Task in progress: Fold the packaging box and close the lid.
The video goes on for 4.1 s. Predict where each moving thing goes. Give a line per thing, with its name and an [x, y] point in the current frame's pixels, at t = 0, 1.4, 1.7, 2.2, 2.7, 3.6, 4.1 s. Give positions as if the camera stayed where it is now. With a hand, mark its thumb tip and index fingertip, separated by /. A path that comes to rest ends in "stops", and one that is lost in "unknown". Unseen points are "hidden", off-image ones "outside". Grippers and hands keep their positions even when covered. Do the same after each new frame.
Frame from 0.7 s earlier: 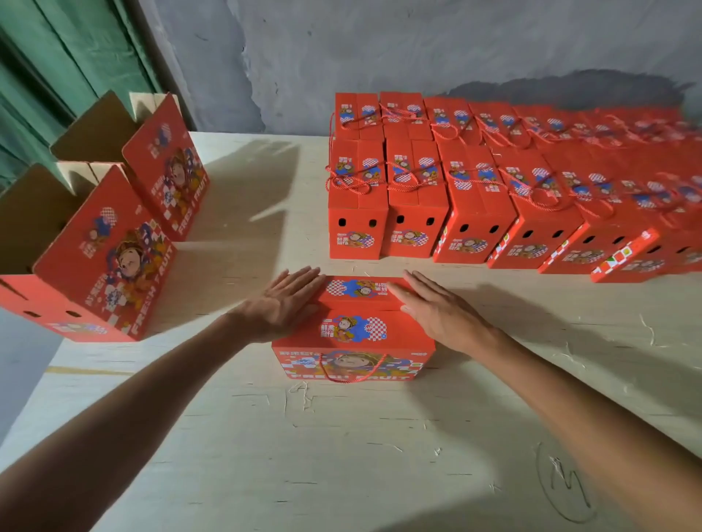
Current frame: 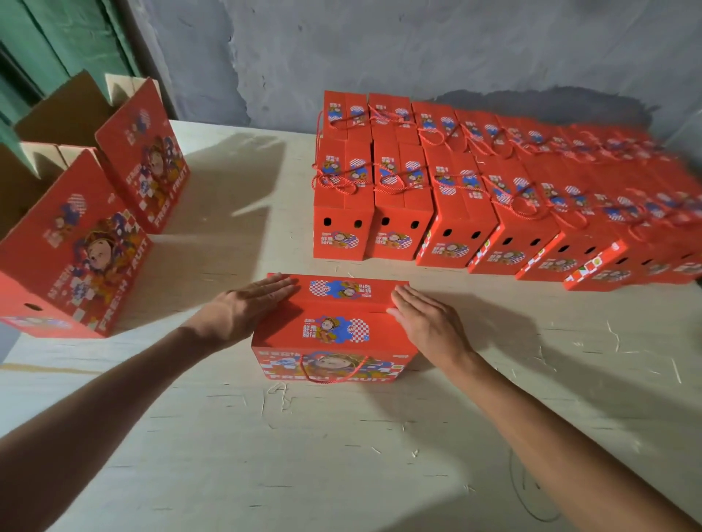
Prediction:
left hand: [278, 310]/[291, 286] [284, 307]/[288, 299] [284, 315]/[285, 297] [289, 304]/[286, 294] [278, 327]/[286, 299] [290, 297]/[272, 313] [295, 274]/[280, 287]
right hand: [395, 312]/[401, 293] [365, 307]/[380, 299] [398, 311]/[396, 296] [417, 316]/[397, 298] [399, 331]/[394, 303] [407, 305]/[401, 312] [401, 311]/[410, 302]

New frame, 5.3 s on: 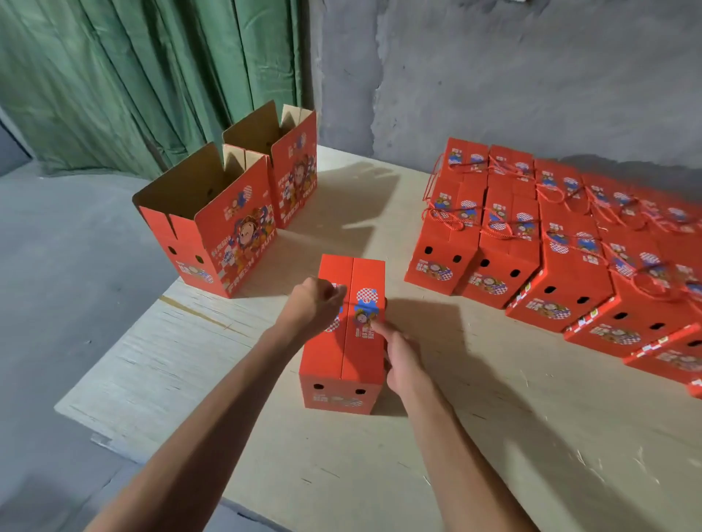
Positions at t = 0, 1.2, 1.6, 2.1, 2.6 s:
red fruit gift box with rope handles: [347, 332] [354, 300] [362, 212] [396, 164] [414, 160]
left hand: [338, 287]/[326, 310] [345, 229]/[344, 220] [365, 207]/[345, 177] [394, 176]/[378, 151] [411, 166]/[399, 160]
right hand: [366, 323]/[370, 327] [353, 200]/[347, 207] [370, 138]/[361, 139] [405, 110]/[396, 112] [433, 109]/[425, 109]

